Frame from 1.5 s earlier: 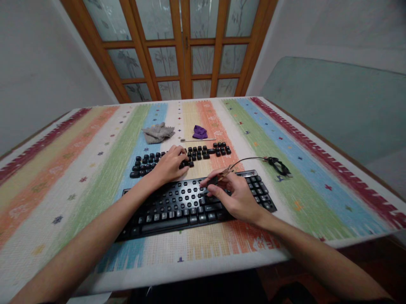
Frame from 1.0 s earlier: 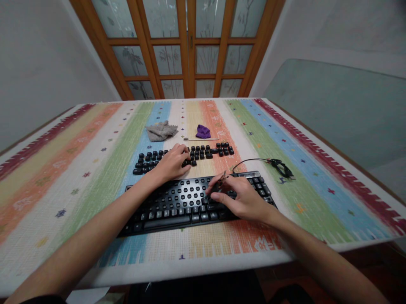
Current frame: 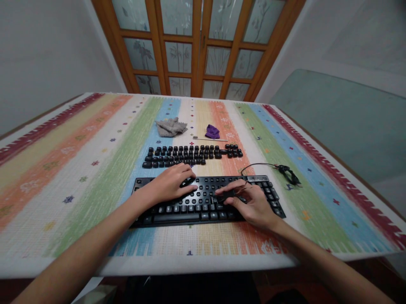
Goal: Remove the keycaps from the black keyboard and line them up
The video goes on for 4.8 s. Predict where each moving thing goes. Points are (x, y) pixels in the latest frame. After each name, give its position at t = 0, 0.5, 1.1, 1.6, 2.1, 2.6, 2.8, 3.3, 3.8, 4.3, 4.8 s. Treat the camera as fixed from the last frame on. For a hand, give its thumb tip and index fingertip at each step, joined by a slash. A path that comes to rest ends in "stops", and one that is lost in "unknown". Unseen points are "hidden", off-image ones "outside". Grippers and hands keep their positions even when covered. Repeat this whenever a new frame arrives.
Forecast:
wire keycap puller: (231, 193) (219, 191) (221, 173) (231, 167) (237, 167) (243, 164) (243, 167) (240, 167) (242, 164) (246, 165) (246, 165)
small black keycap: (214, 200) (214, 200) (215, 194) (214, 184) (220, 183) (223, 179) (221, 181) (218, 180) (207, 161) stops
left hand: (196, 187)/(194, 181) (196, 187)/(194, 182) (197, 187)/(196, 182) (217, 190)/(220, 183) (219, 186)/(226, 179) (222, 184)/(222, 179) (219, 183)/(221, 182) (220, 180)/(219, 181) (213, 165)/(210, 163) (210, 163)/(208, 163) (210, 162)/(206, 162)
right hand: (224, 198)/(221, 194) (215, 197)/(213, 197) (215, 178)/(217, 175) (229, 167)/(229, 165) (233, 169)/(233, 168) (239, 167)/(238, 165) (238, 170)/(239, 167) (234, 170)/(234, 167) (234, 171)/(235, 168) (236, 173)/(237, 169) (237, 171)/(237, 168)

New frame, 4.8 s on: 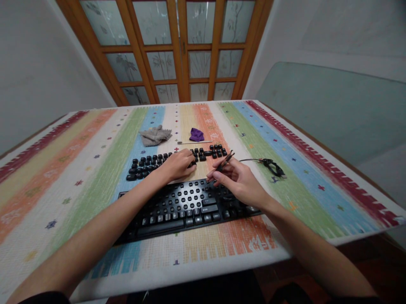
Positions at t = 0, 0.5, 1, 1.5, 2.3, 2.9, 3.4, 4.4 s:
wire keycap puller: (221, 165) (221, 166) (220, 167) (225, 178) (221, 188) (220, 189) (223, 187) (234, 194)
left hand: (195, 166)/(192, 166) (194, 166)/(192, 166) (193, 166)/(192, 167) (186, 181)/(185, 179) (183, 202)/(184, 193) stops
right hand: (211, 173)/(214, 169) (212, 174)/(215, 170) (211, 176)/(213, 172) (220, 187)/(218, 182) (218, 193)/(212, 195) (215, 196)/(210, 200) (217, 195)/(211, 195) (227, 206)/(233, 197)

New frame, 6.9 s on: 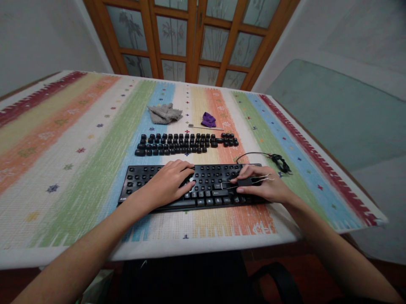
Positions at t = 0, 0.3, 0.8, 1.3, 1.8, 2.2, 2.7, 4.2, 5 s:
wire keycap puller: (245, 182) (246, 182) (244, 180) (244, 180) (238, 179) (238, 179) (247, 181) (246, 175) (234, 184)
right hand: (238, 191)/(242, 184) (238, 192)/(242, 185) (235, 189)/(236, 182) (236, 188)/(237, 181) (229, 185)/(230, 181) (230, 184)/(231, 180) (238, 185)/(239, 179) (244, 177)/(232, 169) (239, 184)/(239, 185)

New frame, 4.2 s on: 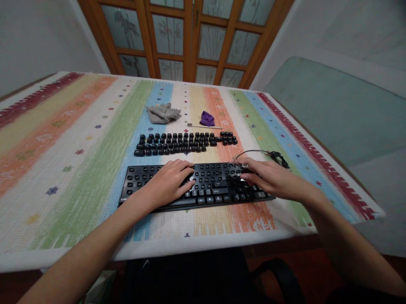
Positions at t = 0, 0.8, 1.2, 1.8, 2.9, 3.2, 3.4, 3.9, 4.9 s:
wire keycap puller: (245, 172) (233, 182) (233, 179) (229, 182) (224, 183) stops
left hand: (194, 182)/(194, 174) (194, 182)/(194, 175) (195, 182)/(195, 175) (195, 182)/(195, 175) (214, 186)/(214, 187) (215, 186)/(213, 187) stops
right hand: (243, 175)/(231, 167) (239, 182)/(239, 183) (236, 181)/(230, 178) (233, 183)/(230, 180) (230, 184)/(225, 185) (230, 185)/(226, 185) (229, 185)/(226, 185) stops

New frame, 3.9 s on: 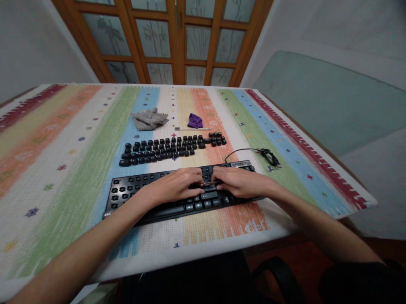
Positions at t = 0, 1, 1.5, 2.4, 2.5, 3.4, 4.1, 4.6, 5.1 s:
wire keycap puller: (213, 183) (212, 184) (212, 184) (215, 189) (214, 192) (215, 191) (213, 189) (209, 185) (212, 153)
black Enter keycap: (209, 187) (209, 188) (209, 187) (209, 188) (209, 188) (210, 187) (207, 189) (203, 187) (203, 154)
left hand: (204, 192)/(201, 191) (205, 191)/(200, 191) (205, 191)/(201, 191) (201, 190)/(201, 193) (202, 190)/(202, 193) (204, 190)/(205, 192) (200, 190)/(203, 190) (197, 190)/(198, 189) (188, 180)/(187, 176)
right hand: (218, 188)/(217, 188) (217, 187)/(216, 187) (217, 187)/(216, 186) (220, 188)/(216, 188) (220, 187)/(215, 187) (219, 189)/(215, 186) (216, 191)/(211, 187) (209, 191)/(209, 186) (206, 157)/(206, 155)

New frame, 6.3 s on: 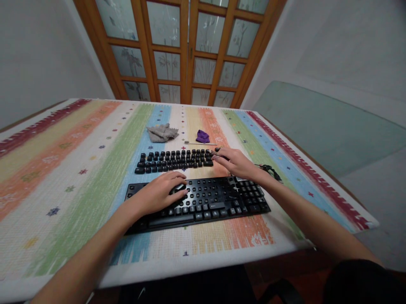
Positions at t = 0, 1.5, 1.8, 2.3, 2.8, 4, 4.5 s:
wire keycap puller: hidden hidden hidden (133, 213) (134, 216) (133, 213) (148, 167)
black Shift keycap: hidden (124, 219) (124, 219) (124, 219) (124, 219) (123, 215) (132, 178)
left hand: (186, 192)/(187, 188) (116, 223)/(125, 216) (118, 223)/(127, 214) (116, 222)/(128, 214) (115, 222)/(126, 217) (114, 221)/(123, 215) (126, 182)/(130, 180)
right hand: (213, 158)/(215, 165) (139, 205)/(130, 210) (134, 204)/(135, 213) (130, 220)/(139, 217) (131, 222)/(138, 216) (127, 218)/(134, 207) (144, 171)/(143, 169)

